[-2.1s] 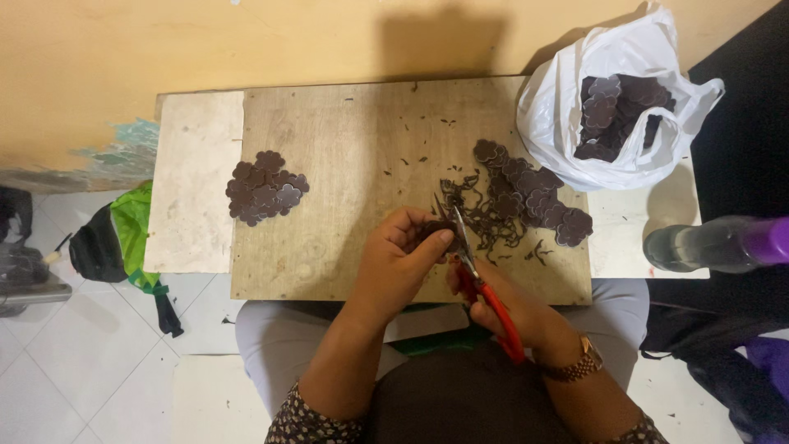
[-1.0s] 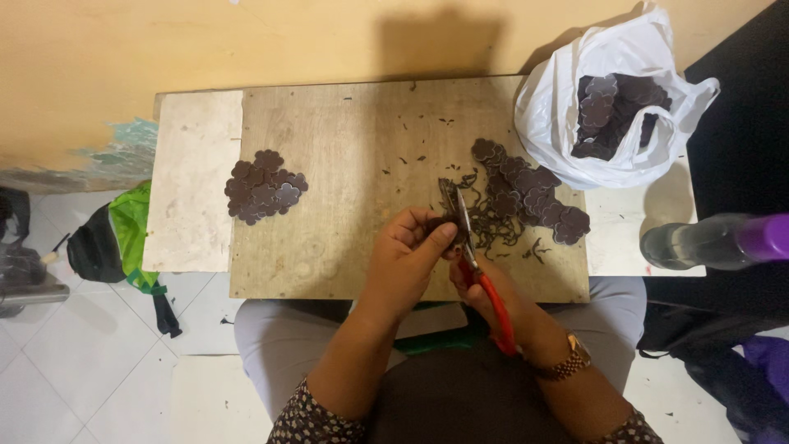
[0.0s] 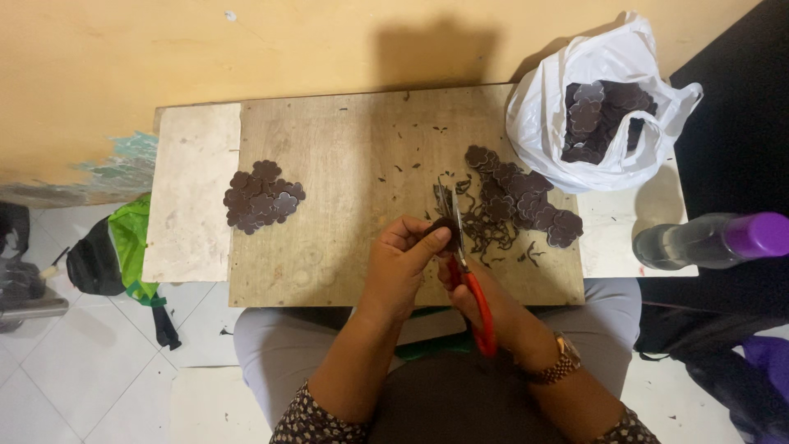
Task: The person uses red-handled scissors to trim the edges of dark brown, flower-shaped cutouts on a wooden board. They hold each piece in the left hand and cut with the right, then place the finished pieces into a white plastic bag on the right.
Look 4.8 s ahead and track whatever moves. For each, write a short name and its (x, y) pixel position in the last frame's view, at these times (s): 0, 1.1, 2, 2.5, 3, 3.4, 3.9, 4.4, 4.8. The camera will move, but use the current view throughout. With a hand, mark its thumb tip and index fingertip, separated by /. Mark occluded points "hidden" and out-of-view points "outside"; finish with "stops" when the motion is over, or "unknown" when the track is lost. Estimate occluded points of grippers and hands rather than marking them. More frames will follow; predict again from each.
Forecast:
dark brown flower-shaped cutout: (443, 233) (426, 233) (420, 233) stops
left hand: (442, 231)/(437, 233) (426, 230)/(423, 224) (427, 234)/(426, 236) (429, 233)/(428, 235) (428, 234)/(428, 234) (422, 235)/(425, 231) (421, 234)/(420, 225) (419, 234)/(416, 225) (424, 240)/(411, 218)
right hand: (457, 291)/(444, 282) (452, 274)/(453, 283) (453, 296)/(444, 293) (457, 300)/(446, 297) (460, 286)/(449, 299) (451, 289)/(455, 301) (452, 288)/(454, 302) (447, 287)/(451, 301) (445, 302)/(447, 300)

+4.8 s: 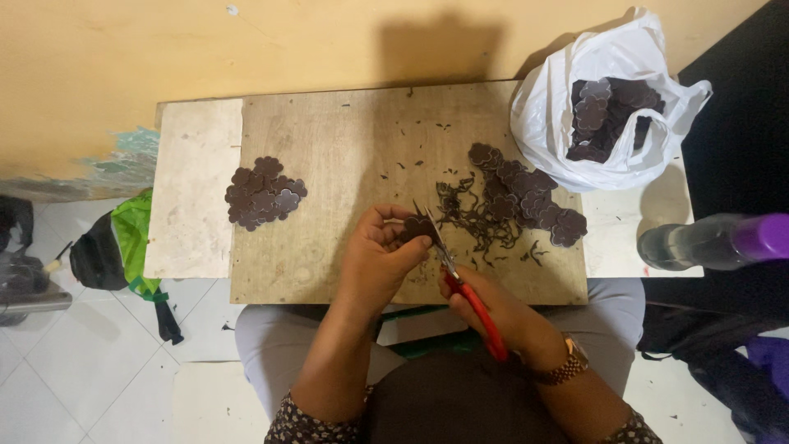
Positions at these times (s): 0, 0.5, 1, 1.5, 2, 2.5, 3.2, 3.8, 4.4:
left hand: (426, 239)/(413, 215) (424, 233)/(408, 212) (422, 231)/(407, 212) (424, 239)/(408, 217) (420, 240)/(400, 216) (417, 240)/(401, 219) (419, 241)/(410, 226) (434, 243)/(433, 241) (427, 248)/(424, 238)
right hand: (447, 301)/(449, 298) (447, 292)/(452, 297) (445, 290)/(448, 294) (448, 297)/(453, 299) (451, 299)/(458, 303) (448, 298)/(456, 304) (454, 301)/(455, 303) (471, 307)/(450, 297) (460, 315)/(448, 302)

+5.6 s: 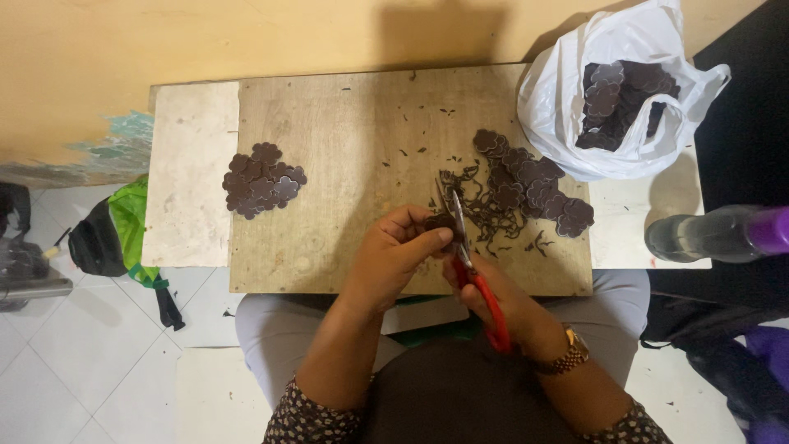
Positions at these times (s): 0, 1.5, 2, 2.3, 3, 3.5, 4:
dark brown flower-shaped cutout: (440, 228) (426, 230) (421, 231) (421, 231) (416, 228) (418, 231) (415, 220)
left hand: (444, 232)/(445, 227) (427, 224)/(431, 222) (425, 225)/(428, 227) (425, 226)/(428, 228) (421, 225)/(423, 223) (423, 231)/(424, 228) (419, 225)/(419, 215)
right hand: (467, 291)/(450, 281) (455, 280)/(459, 289) (451, 284)/(456, 290) (452, 280)/(456, 291) stops

